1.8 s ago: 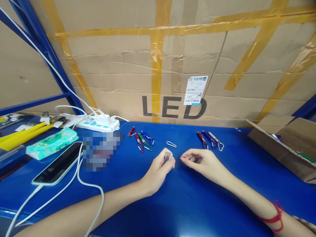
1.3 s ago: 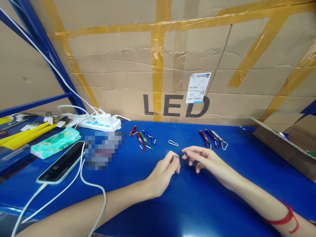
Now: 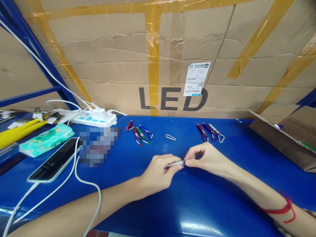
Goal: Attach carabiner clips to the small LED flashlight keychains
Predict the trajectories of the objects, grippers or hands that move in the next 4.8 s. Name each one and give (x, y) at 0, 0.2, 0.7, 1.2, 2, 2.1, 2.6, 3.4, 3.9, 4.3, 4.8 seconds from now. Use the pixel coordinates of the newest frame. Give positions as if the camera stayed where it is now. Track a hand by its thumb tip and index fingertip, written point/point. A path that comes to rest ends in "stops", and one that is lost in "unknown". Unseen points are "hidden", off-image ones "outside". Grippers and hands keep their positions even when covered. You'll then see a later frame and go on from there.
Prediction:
silver LED flashlight body: (176, 163) (176, 164) (175, 160) (172, 157) (176, 163) (176, 162) (177, 162) (178, 163) (176, 161) (174, 158) (178, 166)
small silver flashlight end cap: (184, 162) (183, 163) (182, 160) (180, 155) (183, 162) (184, 162) (184, 160) hidden hidden (181, 158) (184, 166)
left hand: (181, 164)/(183, 170) (181, 165)/(182, 173) (180, 161)/(184, 163) (177, 158)/(181, 160) (179, 163)/(185, 167) (179, 164)/(185, 166) (180, 164)/(184, 167) (184, 165)/(186, 172) (182, 163)/(185, 162) (179, 159)/(182, 165) (180, 166)/(183, 174)
right hand: (183, 166)/(183, 164) (181, 168)/(183, 166) (180, 167)/(182, 163) (181, 159)/(182, 154) (183, 163)/(185, 164) (184, 162)/(185, 164) (179, 165)/(185, 169) (180, 164)/(190, 176) (180, 163)/(190, 172) (187, 159)/(180, 157) (188, 162)/(185, 165)

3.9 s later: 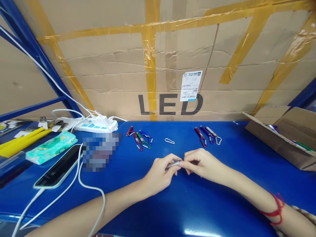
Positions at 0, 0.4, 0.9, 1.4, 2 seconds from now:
small silver flashlight end cap: hidden (178, 160) (182, 168) (178, 165) (179, 161)
left hand: (180, 166)/(183, 165) (177, 162)/(180, 167) (178, 168)/(181, 176) (176, 168)/(176, 174) (178, 166)/(181, 166)
right hand: (178, 165)/(188, 174) (184, 161)/(178, 160) (186, 164)/(183, 167) (177, 163)/(180, 168) (177, 162)/(179, 163)

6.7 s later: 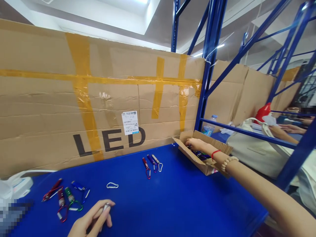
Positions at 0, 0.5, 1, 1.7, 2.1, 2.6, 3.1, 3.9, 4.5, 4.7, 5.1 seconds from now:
silver LED flashlight body: hidden (102, 214) (90, 213) (80, 212) (87, 218) (88, 216) (87, 218) (86, 221) (86, 225) (84, 231) (84, 236)
small silver flashlight end cap: hidden hidden (156, 144) (90, 206) (95, 204) (92, 209) (97, 211) (94, 214) (93, 220) (95, 225) (90, 232)

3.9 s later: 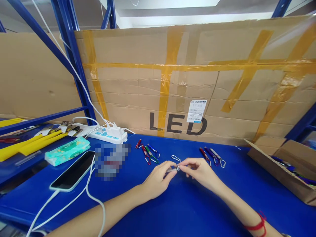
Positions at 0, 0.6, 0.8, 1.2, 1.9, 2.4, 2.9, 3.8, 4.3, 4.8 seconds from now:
silver LED flashlight body: (172, 170) (173, 172) (173, 175) (172, 178) (169, 169) (171, 172) (172, 179) (172, 178) stops
small silver flashlight end cap: (178, 169) (177, 172) (178, 175) (176, 177) (175, 171) (176, 172) (177, 180) (176, 178) (175, 176) (176, 176)
left hand: (175, 171)/(177, 170) (175, 172)/(177, 176) (175, 176)/(177, 180) (174, 178)/(176, 182) (172, 171)/(176, 170) (174, 173)/(177, 175) (173, 180)/(177, 185) (173, 179)/(175, 182) (174, 177)/(176, 180) (175, 178)/(178, 179)
right hand: (178, 167)/(177, 170) (176, 171)/(177, 172) (176, 176)/(178, 177) (176, 176)/(179, 180) (176, 170)/(183, 171) (177, 170)/(177, 173) (175, 179)/(177, 180) (175, 178)/(177, 180) (173, 176)/(177, 179) (175, 176)/(177, 178)

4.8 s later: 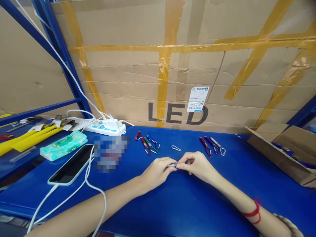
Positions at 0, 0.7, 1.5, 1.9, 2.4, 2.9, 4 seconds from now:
silver LED flashlight body: (172, 165) (172, 164) (170, 158) (172, 156) (172, 158) (172, 158) (172, 161)
small silver flashlight end cap: (176, 165) (176, 163) (175, 156) (178, 154) (179, 155) (178, 157) (176, 158)
left hand: (176, 167)/(179, 168) (175, 165)/(180, 159) (174, 160)/(176, 157) (173, 158)/(177, 157) (176, 161)/(177, 159) (175, 160)/(177, 160) (174, 162)/(177, 163)
right hand: (175, 165)/(177, 167) (173, 165)/(177, 168) (175, 157)/(177, 160) (180, 154)/(180, 157) (181, 154)/(182, 158) (180, 155)/(180, 159) (176, 155)/(177, 160)

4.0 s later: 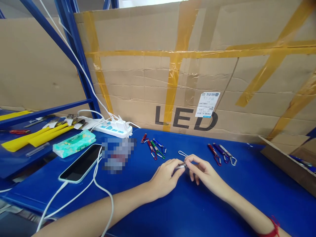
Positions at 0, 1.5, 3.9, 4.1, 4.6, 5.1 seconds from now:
silver LED flashlight body: (180, 167) (179, 167) (193, 189) (189, 183) (188, 185) (180, 168)
left hand: (183, 169)/(185, 170) (184, 166)/(177, 172) (194, 188)/(197, 195) (191, 183)/(196, 187) (193, 185)/(195, 189) (183, 168)/(182, 176)
right hand: (185, 162)/(185, 167) (186, 161)/(186, 163) (187, 162)/(195, 174) (187, 162)/(194, 174) (184, 163)/(189, 175) (184, 157)/(185, 166)

